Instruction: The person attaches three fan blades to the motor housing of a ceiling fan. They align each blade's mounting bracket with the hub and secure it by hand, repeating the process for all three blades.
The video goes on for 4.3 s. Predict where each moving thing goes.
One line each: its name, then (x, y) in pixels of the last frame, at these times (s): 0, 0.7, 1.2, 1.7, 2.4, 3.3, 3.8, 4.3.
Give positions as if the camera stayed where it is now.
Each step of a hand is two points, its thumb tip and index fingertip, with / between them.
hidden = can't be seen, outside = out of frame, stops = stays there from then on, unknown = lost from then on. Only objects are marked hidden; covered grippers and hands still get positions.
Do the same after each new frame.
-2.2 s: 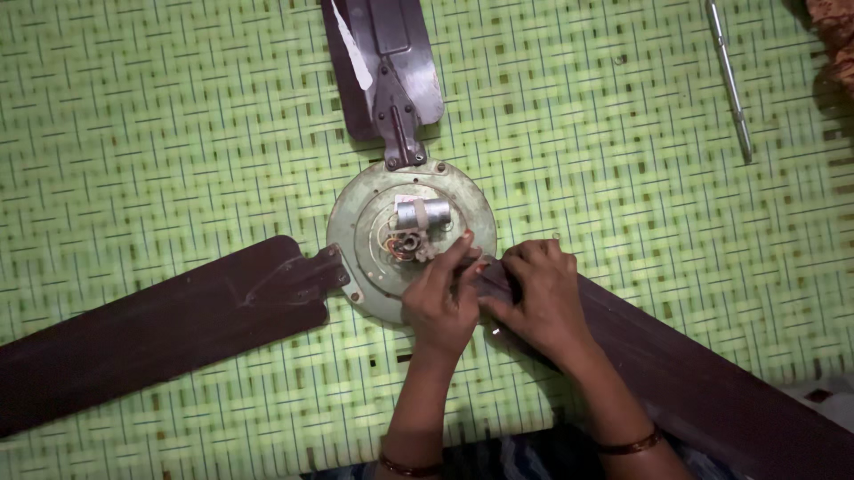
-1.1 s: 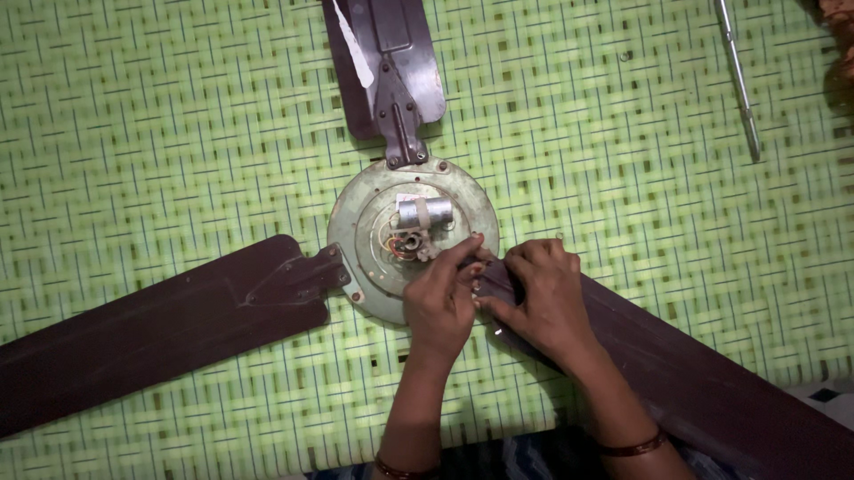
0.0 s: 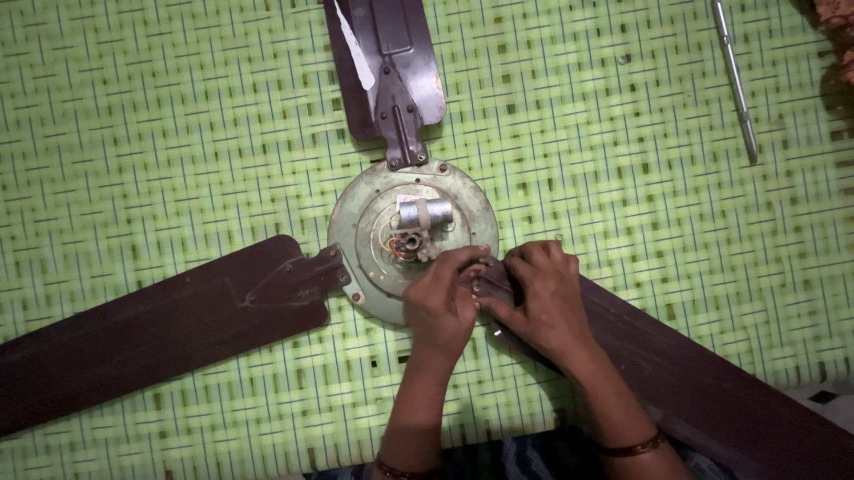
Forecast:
left hand: (461, 273)/(479, 248) (470, 273)/(475, 259) (460, 277)/(471, 240) (471, 271)/(475, 246) (465, 276)/(483, 263) (482, 271)/(470, 261) (481, 269)/(470, 259) (491, 271)/(472, 262)

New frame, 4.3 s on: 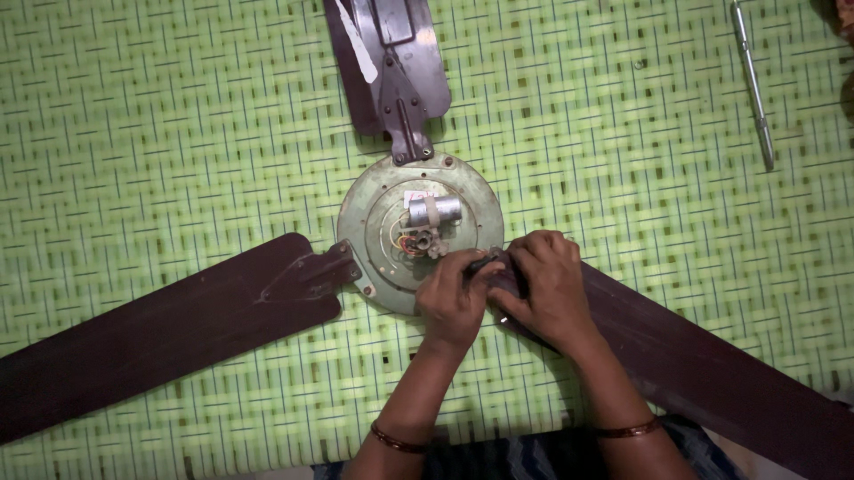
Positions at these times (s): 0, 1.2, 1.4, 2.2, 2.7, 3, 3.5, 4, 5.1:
left hand: (497, 263)/(477, 254) (485, 257)/(479, 251) (481, 257)/(471, 237) (478, 257)/(470, 241) (475, 259)/(471, 243) (485, 258)/(474, 247) (494, 261)/(484, 254) (490, 262)/(482, 255) (475, 273)/(487, 255)

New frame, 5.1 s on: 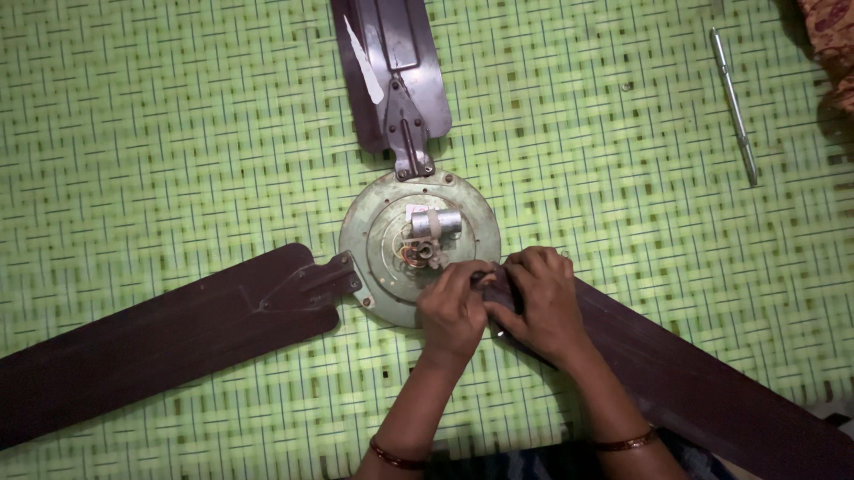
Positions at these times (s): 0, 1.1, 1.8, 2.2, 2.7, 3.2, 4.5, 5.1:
small black screwdriver: (478, 279) (473, 275) (475, 272) (476, 272) (479, 275) (480, 281) (482, 289) (541, 273)
left hand: (472, 284)/(484, 266) (472, 274)/(476, 254) (481, 270)/(485, 253) (485, 269)/(486, 257) (475, 276)/(488, 259) (477, 281)/(490, 264) (499, 280)/(478, 276) (473, 273)/(465, 270)
right hand: (488, 307)/(506, 266) (485, 306)/(506, 270) (488, 306)/(508, 268) (488, 306)/(508, 267) (487, 306)/(509, 267) (487, 307)/(510, 270) (503, 290)/(518, 253) (525, 267)/(525, 260)

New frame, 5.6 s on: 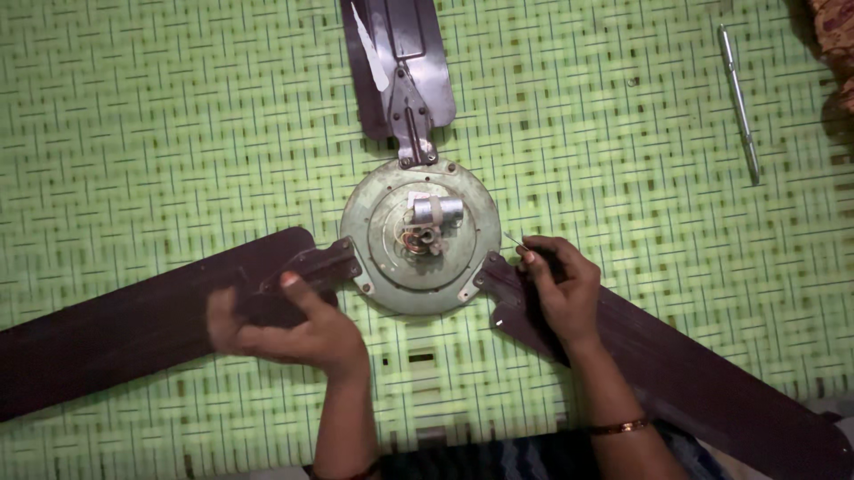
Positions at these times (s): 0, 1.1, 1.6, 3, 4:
ceiling fan with three brown blades: (422, 237) (421, 225) (396, 228) (464, 231) (489, 230)
small black screwdriver: (540, 256) (529, 250) (532, 254) (417, 249) (417, 247)
left hand: (287, 273)/(236, 294) (222, 292)/(241, 253) (219, 299)/(245, 227) (286, 260)/(326, 210) (329, 240)/(353, 199)
right hand: (530, 253)/(526, 241) (528, 250)/(530, 242) (524, 253)/(525, 248) (415, 256)/(409, 240) (430, 260)/(416, 236)

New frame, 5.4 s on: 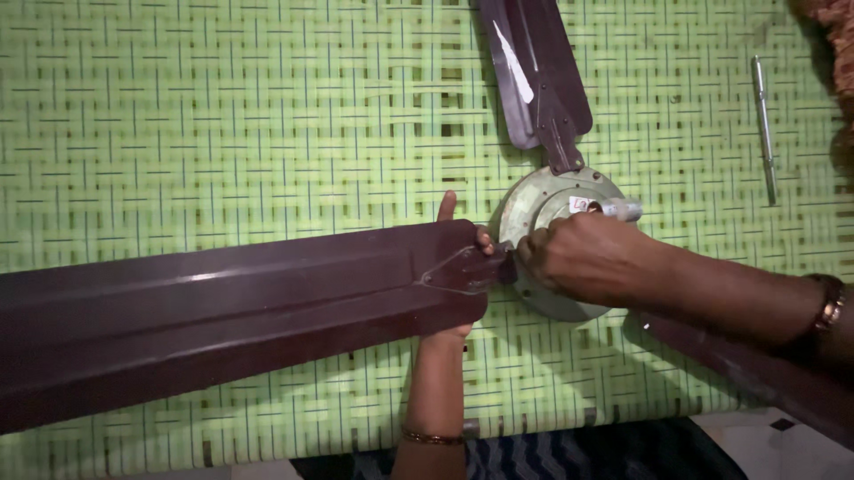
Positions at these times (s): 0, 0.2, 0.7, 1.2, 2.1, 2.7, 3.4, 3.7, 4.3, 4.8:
small black screwdriver: (520, 248) (520, 249) (521, 250) (515, 247) (560, 261) (547, 272) (543, 277) (548, 278) (580, 297) hidden
left hand: (442, 239)/(452, 192) (435, 237)/(450, 196) (446, 235)/(454, 195) (437, 243)/(458, 197) (400, 248)/(429, 212) (347, 285)/(328, 274) (434, 263)/(344, 202) (469, 330)/(439, 214) (465, 325)/(441, 222) (490, 308)/(445, 229)
right hand: (545, 259)/(547, 241) (553, 262)/(545, 244) (548, 262)/(549, 253) (540, 255)/(545, 233) (557, 267)/(552, 249) (540, 273)/(546, 263) (539, 276)/(544, 266) (540, 278)/(546, 267) (583, 286)/(591, 276) (571, 262)/(626, 235)

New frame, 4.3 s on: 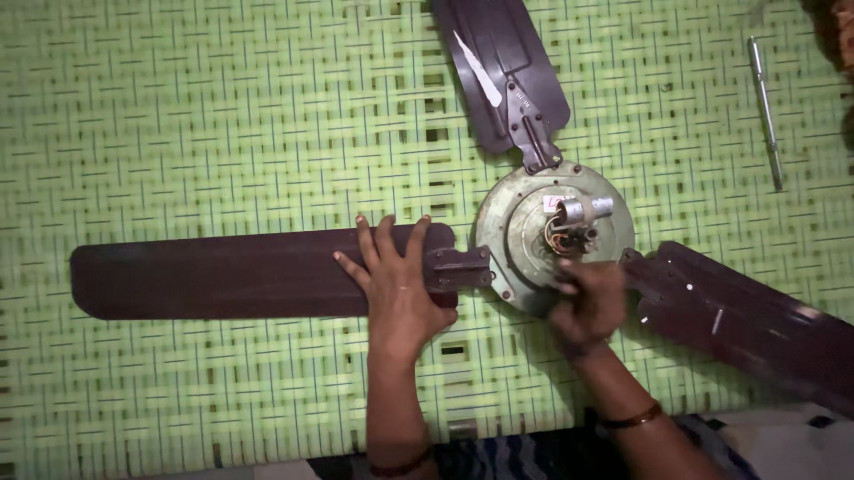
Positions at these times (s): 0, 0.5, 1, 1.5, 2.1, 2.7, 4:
small black screwdriver: (566, 284) hidden hidden hidden hidden (523, 273) (448, 235)
left hand: (454, 316)/(425, 217) (477, 299)/(430, 223) (479, 292)/(427, 232) (477, 282)/(423, 223) (482, 281)/(426, 217) (489, 291)/(492, 266) (454, 235)/(441, 210)
right hand: (568, 272)/(576, 262) (556, 249)/(609, 219) (548, 245)/(609, 204) (545, 244)/(609, 212) (633, 252)/(631, 233) (524, 282)/(517, 263) (614, 231)/(617, 208)

